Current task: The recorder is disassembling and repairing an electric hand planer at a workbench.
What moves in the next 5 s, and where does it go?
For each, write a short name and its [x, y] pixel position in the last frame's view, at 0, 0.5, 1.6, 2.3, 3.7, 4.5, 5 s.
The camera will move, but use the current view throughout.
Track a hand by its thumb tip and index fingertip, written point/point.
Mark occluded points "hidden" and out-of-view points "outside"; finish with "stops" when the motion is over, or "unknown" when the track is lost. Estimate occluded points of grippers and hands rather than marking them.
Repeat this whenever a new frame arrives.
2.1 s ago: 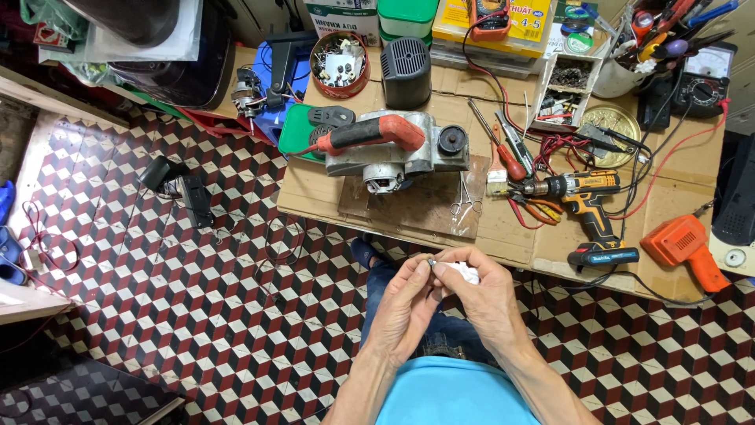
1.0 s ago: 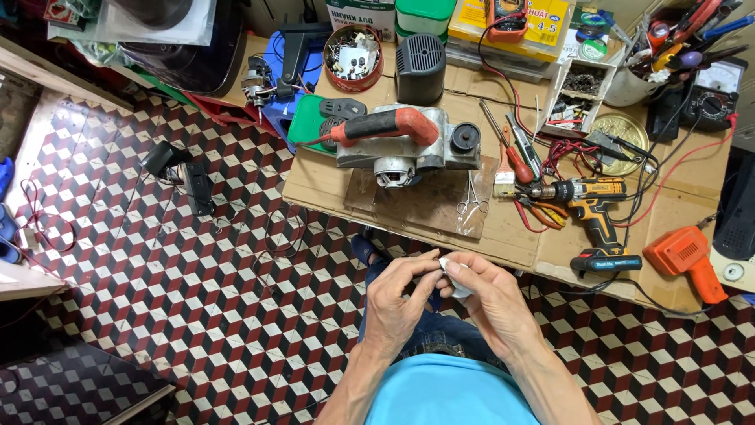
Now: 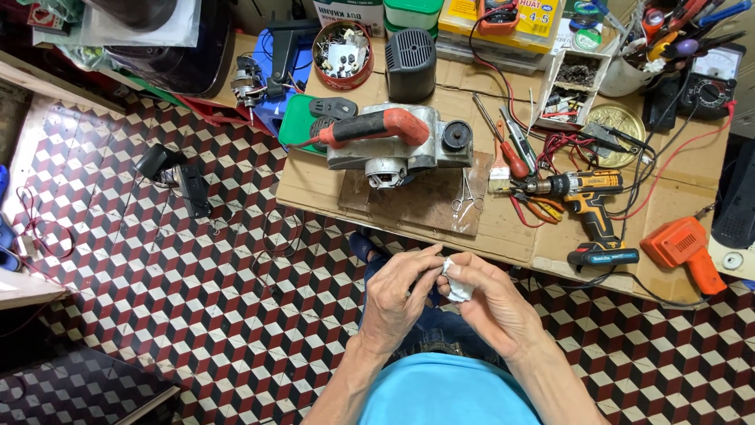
crumpled white tissue: [457, 283] [484, 282] [477, 272] [467, 266] [419, 219] [379, 207] [387, 211]
small carbon brush with spring: [442, 267] [424, 247] [442, 248] hidden hidden hidden hidden
left hand: [436, 270]/[437, 256] [419, 252]/[430, 241] [439, 258]/[440, 240] [399, 247]/[404, 234] [405, 219]/[399, 208] [374, 202]/[371, 199] [379, 196]/[360, 198]
right hand: [455, 265]/[447, 262] [477, 258]/[465, 250] [451, 261]/[455, 249] [461, 250]/[452, 241] [419, 196]/[415, 204] [444, 183]/[439, 188] [406, 110]/[403, 116]

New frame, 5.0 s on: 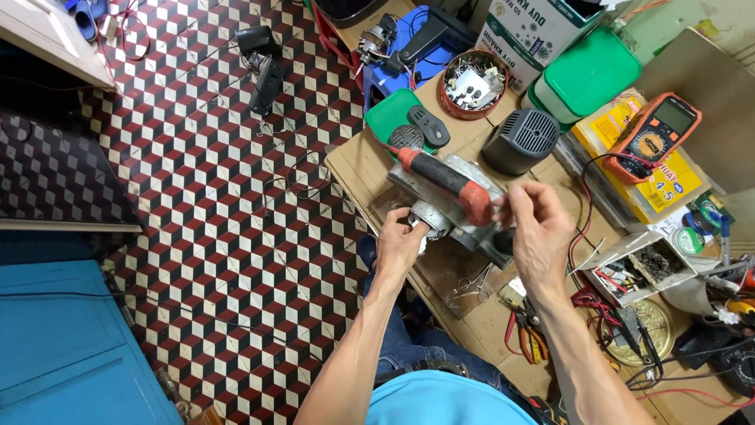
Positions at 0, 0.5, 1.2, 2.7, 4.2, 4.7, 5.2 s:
crumpled white tissue: [421, 242] [424, 242] [405, 243] [391, 261] hidden [409, 229] [427, 224]
left hand: [425, 227]/[407, 213] [424, 223]/[410, 212] [401, 251]/[400, 243] [388, 270]/[389, 260] [423, 255]/[429, 212] [410, 238]/[408, 227] [430, 234]/[426, 223]
right hand: [516, 189]/[508, 189] [447, 152]/[447, 153] [453, 152]/[451, 155] [478, 234]/[477, 234] [501, 293]/[493, 287] [498, 309]/[491, 301] [498, 212]/[491, 204]

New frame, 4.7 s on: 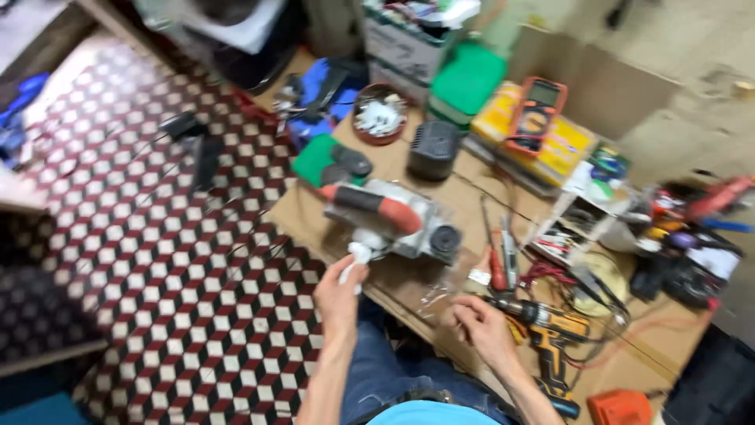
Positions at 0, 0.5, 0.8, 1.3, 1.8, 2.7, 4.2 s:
crumpled white tissue: [355, 260] [368, 250] hidden hidden hidden hidden [357, 261]
left hand: [358, 268]/[354, 258] [372, 259]/[366, 250] [370, 261]/[367, 251] [367, 247]/[354, 247] [361, 244]/[355, 248] [364, 247]/[356, 245] [356, 279]/[356, 271]
right hand: [458, 311]/[451, 305] [416, 224]/[410, 218] [356, 176]/[352, 171] [347, 179]/[347, 172] [345, 178]/[344, 172] [345, 179]/[346, 173] [365, 174]/[361, 169]

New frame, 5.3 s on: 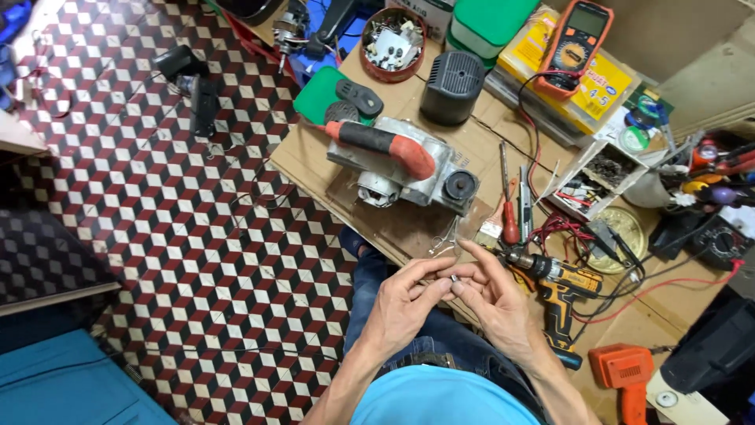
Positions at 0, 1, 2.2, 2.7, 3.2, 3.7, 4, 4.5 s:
small carbon brush with spring: [454, 279] [415, 256] [386, 211] [396, 202] [393, 197] stops
left hand: [443, 278]/[451, 260] [413, 263]/[414, 255] [374, 215]/[383, 214] [354, 197]/[360, 182] stops
right hand: [459, 286]/[461, 243] [422, 268]/[427, 232] [389, 222]/[394, 213] [395, 211]/[402, 207] [388, 207]/[397, 200] stops

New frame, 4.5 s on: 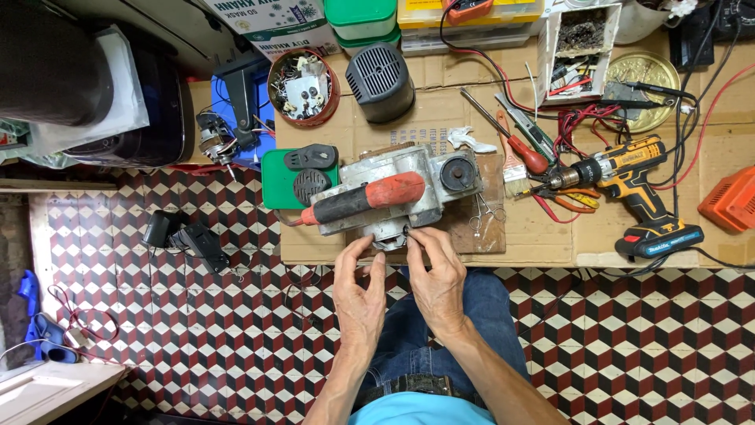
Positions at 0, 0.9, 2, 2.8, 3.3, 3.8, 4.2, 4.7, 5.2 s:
left hand: [382, 259]/[370, 237] [382, 259]/[370, 236] [383, 255]/[371, 233] [401, 247]/[355, 241] [396, 269]/[364, 263] [436, 229]/[426, 227] [443, 220]/[428, 222] [451, 250]/[441, 244] [423, 279]/[434, 259]
right hand: [412, 242]/[413, 231] [410, 240]/[414, 231] [417, 231]/[421, 233] [412, 236]/[406, 233] [485, 230]/[482, 239] [523, 254]/[517, 246] [549, 253]/[543, 250] [560, 211]/[561, 202] [512, 166]/[518, 153]

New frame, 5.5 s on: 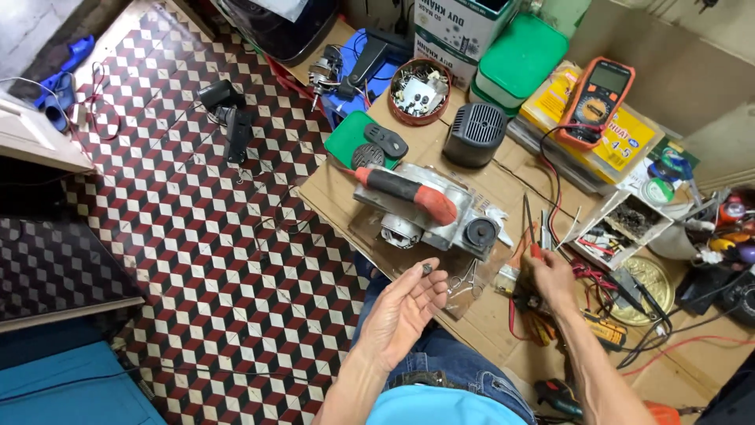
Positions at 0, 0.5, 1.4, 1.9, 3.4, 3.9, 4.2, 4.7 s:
small round black brush cap: [427, 269] [429, 251] [432, 264] [423, 248] [415, 238] stops
long screwdriver with red handle: [533, 240] [481, 316] [478, 324] [466, 294] [458, 282] [461, 279] [464, 283] [463, 268]
left hand: [415, 269]/[434, 262] [417, 257]/[430, 244] [419, 266]/[430, 252] [414, 252]/[416, 248] [410, 245]/[402, 243] stops
right hand: [532, 260]/[536, 252] [501, 352]/[496, 315] [493, 347]/[483, 319] [480, 315]/[471, 291] [474, 306]/[466, 283] [482, 302]/[471, 278] [482, 299]/[472, 279] [491, 293]/[471, 264]

